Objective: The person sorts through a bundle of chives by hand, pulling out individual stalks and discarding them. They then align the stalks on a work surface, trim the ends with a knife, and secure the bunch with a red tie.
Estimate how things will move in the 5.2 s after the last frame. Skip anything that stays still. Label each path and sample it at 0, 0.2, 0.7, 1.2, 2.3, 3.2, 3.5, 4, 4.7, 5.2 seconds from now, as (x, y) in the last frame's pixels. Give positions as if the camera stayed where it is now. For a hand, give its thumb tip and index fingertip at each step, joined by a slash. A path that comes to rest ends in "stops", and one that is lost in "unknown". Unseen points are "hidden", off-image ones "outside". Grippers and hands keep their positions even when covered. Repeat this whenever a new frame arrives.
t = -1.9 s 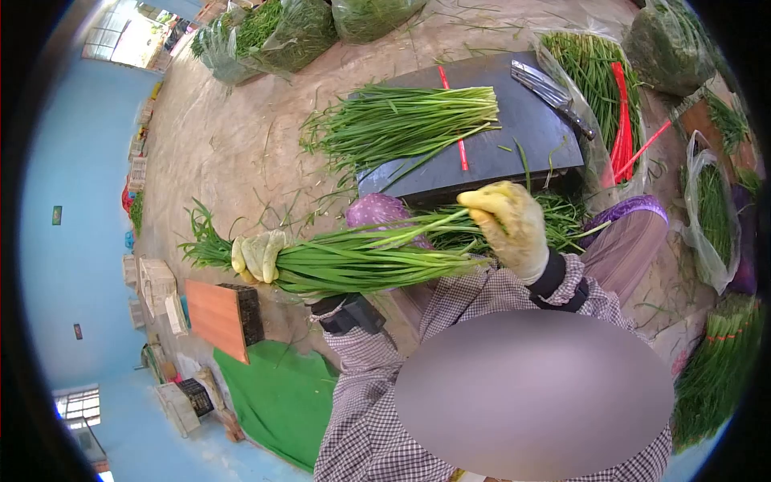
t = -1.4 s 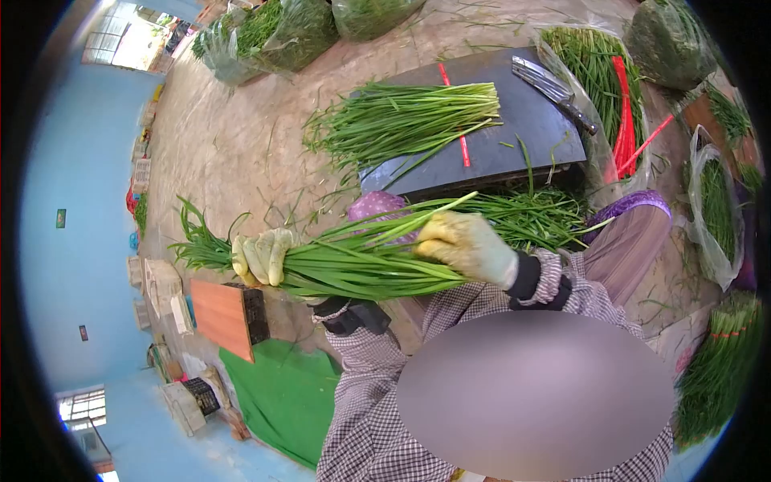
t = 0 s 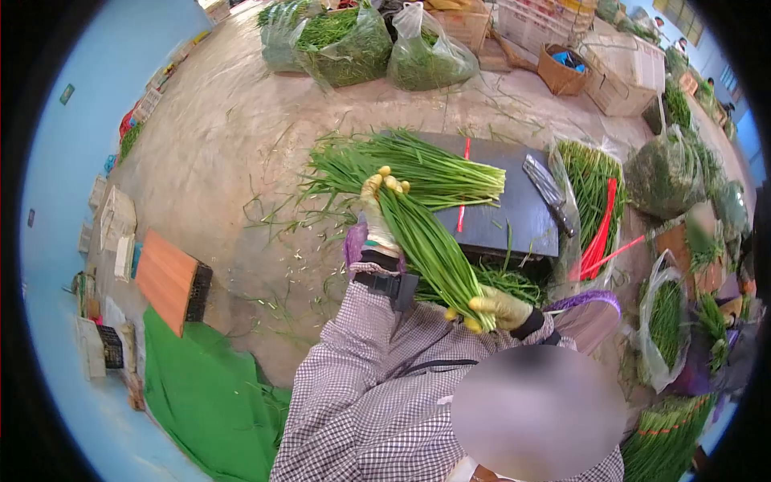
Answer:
bunch of green chives: (416, 235) (437, 235) (605, 235) (435, 195) (408, 182) (378, 186) (382, 197) (416, 155) hidden hidden
left hand: (375, 177)/(388, 170) (370, 178)/(384, 165) (477, 227)/(493, 236) (488, 238)/(501, 224) (440, 222)/(460, 207) (404, 191)/(411, 174) (412, 196)/(417, 185) (354, 133)/(353, 136) (460, 176)/(455, 151) (459, 179)/(454, 153)
right hand: (483, 299)/(452, 290) (528, 307)/(520, 274) (636, 298)/(647, 261) (502, 290)/(515, 251) (468, 257)/(472, 230) (506, 270)/(506, 258) (452, 248)/(453, 210) (488, 166)/(473, 150) (468, 153)/(475, 145) (464, 165)/(470, 155)

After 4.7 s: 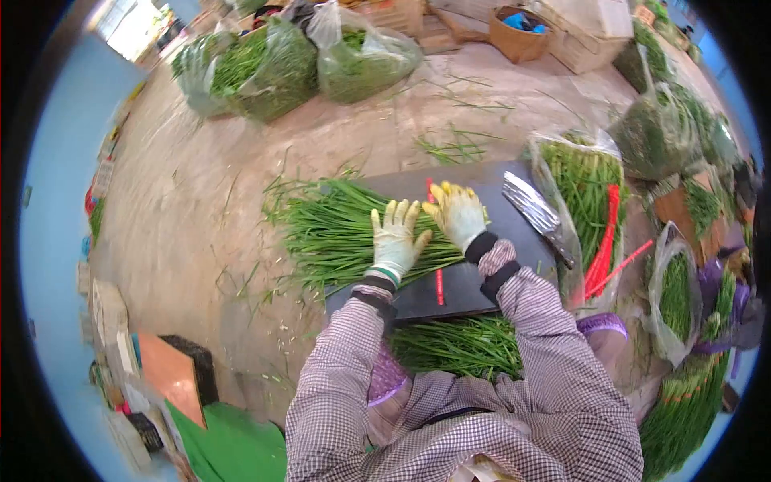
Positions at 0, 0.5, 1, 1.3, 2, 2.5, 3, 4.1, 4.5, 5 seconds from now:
bundle of red ties: (605, 245) (605, 245) (605, 245) (605, 245) (605, 245) (623, 251) (646, 352) (638, 371) stops
single red tie: (624, 265) (624, 265) (624, 265) (624, 265) (626, 263) (620, 239) hidden hidden hidden hidden
left hand: (427, 234)/(415, 203) (427, 238)/(413, 206) (399, 251)/(375, 221) (388, 274)/(379, 256) (508, 359)/(508, 341) (504, 355)/(500, 336) (519, 335)/(517, 308) (522, 311)/(520, 296) (538, 280)/(537, 267) (537, 286)/(533, 274)
right hand: (431, 206)/(438, 190) (429, 221)/(434, 203) (448, 368)/(453, 328) (439, 363)/(441, 326) (617, 274)/(616, 281) (610, 257)/(613, 256) (628, 358)/(629, 352) (591, 186)/(623, 176) (604, 194)/(630, 183) (580, 179)/(614, 173)

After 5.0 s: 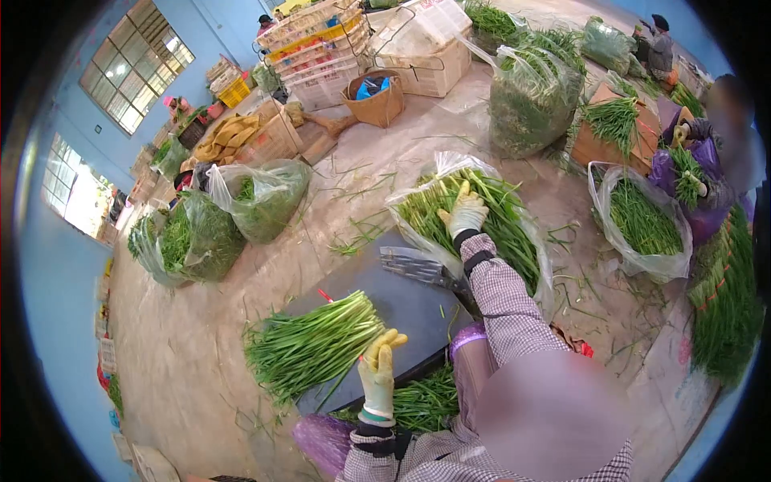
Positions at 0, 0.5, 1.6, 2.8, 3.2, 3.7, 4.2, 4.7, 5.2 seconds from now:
bunch of green chives: hidden (469, 230) (486, 234) (365, 388) (348, 351) (372, 315) (415, 346) (340, 416) (327, 444)
left hand: (388, 344)/(393, 333) (405, 297)/(409, 287) (468, 246)/(475, 235) (365, 402)/(388, 375) (387, 397)/(383, 363) (400, 340)/(381, 305) (353, 418)/(322, 354) (367, 405)/(360, 391) (276, 444)/(276, 436)
right hand: (440, 213)/(469, 183) (465, 217)/(477, 187) (492, 247)/(492, 237) (447, 443)/(415, 446) (370, 375)/(359, 316) (378, 373)/(366, 301) (381, 334)/(372, 326) (346, 440)/(328, 411) (397, 441)/(387, 401)

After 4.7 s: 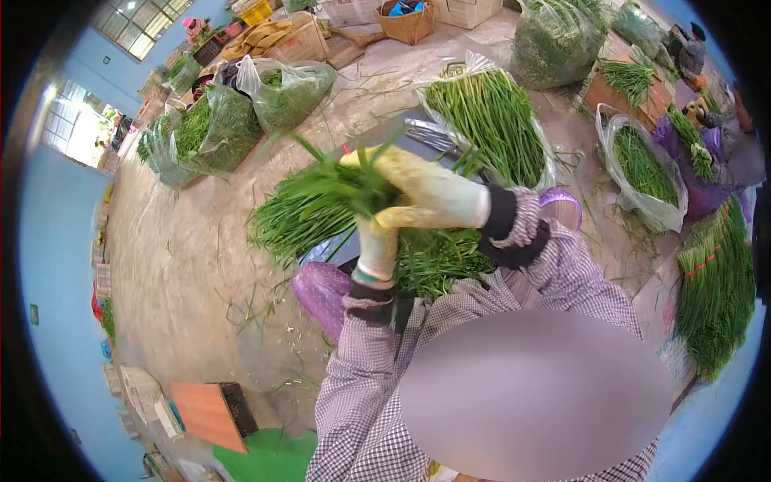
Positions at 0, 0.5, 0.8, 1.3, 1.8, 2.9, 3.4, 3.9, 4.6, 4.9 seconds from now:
bunch of green chives: (373, 193) (341, 261) (334, 275) (343, 289) (313, 298) (303, 302) (318, 300) stops
left hand: (397, 197)/(391, 185) (289, 247)/(291, 239) (271, 278)/(273, 276) (280, 302)/(284, 304) (254, 313)/(258, 310) (240, 324)/(245, 322) (243, 320)/(249, 319) (250, 318)/(254, 317) stops
right hand: (381, 201)/(371, 163) (412, 271)/(405, 230) (414, 226)/(404, 235) (443, 212)/(438, 228) (397, 257)/(399, 251) (429, 263)/(424, 265) (394, 239)/(390, 247) (383, 276)/(369, 275) (384, 289)/(368, 265) (417, 217)/(408, 223)

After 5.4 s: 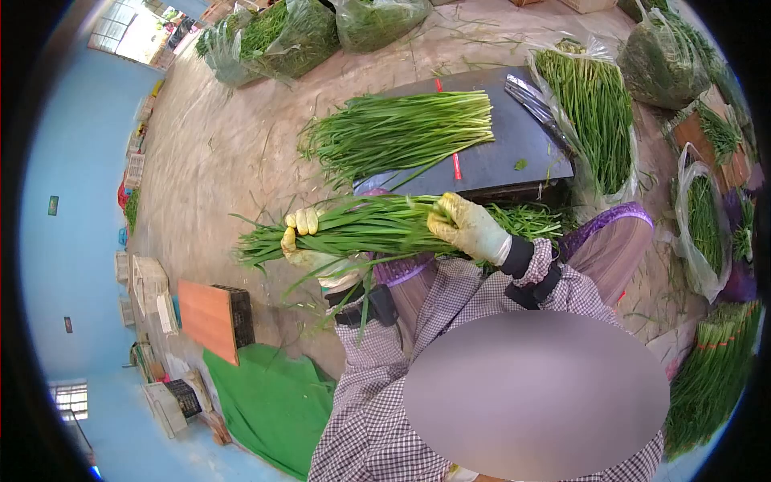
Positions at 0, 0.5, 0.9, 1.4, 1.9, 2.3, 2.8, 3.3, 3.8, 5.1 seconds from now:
left hand: (290, 231)/(294, 231) (293, 242)/(297, 240) (299, 239)/(301, 234) (299, 243)/(302, 239) (294, 246)/(291, 223) (300, 245)/(299, 227) (295, 254)/(292, 239) (304, 252)/(301, 240) (303, 249)/(302, 240) (295, 244)/(297, 236)
right hand: (434, 225)/(431, 216) (481, 208)/(476, 211) (427, 215)/(425, 211) (457, 232)/(466, 231) (460, 197)/(464, 207) (422, 232)/(423, 236) (559, 193)/(547, 196) (439, 229)/(426, 213) (465, 237)/(448, 236) (438, 235)/(434, 239)

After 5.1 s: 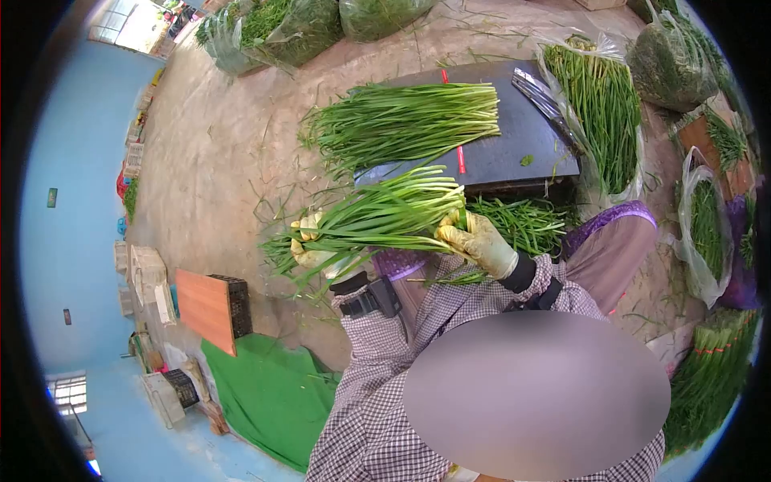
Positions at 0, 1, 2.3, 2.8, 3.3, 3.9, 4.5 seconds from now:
bunch of green chives: (373, 219) (368, 210) (365, 195) (372, 194) (373, 194) (377, 191) (370, 193)
left hand: (295, 236)/(297, 228) (301, 234)/(304, 227) (311, 226)/(313, 221) (311, 226)/(316, 222) (310, 222)/(317, 218) (309, 222)/(315, 218) (308, 228)/(313, 223)
right hand: (442, 230)/(438, 234) (452, 237)/(444, 233) (458, 213)/(449, 219) (472, 181)/(460, 191) (435, 193)/(435, 183) (450, 198)/(448, 190) (518, 177)/(515, 185)

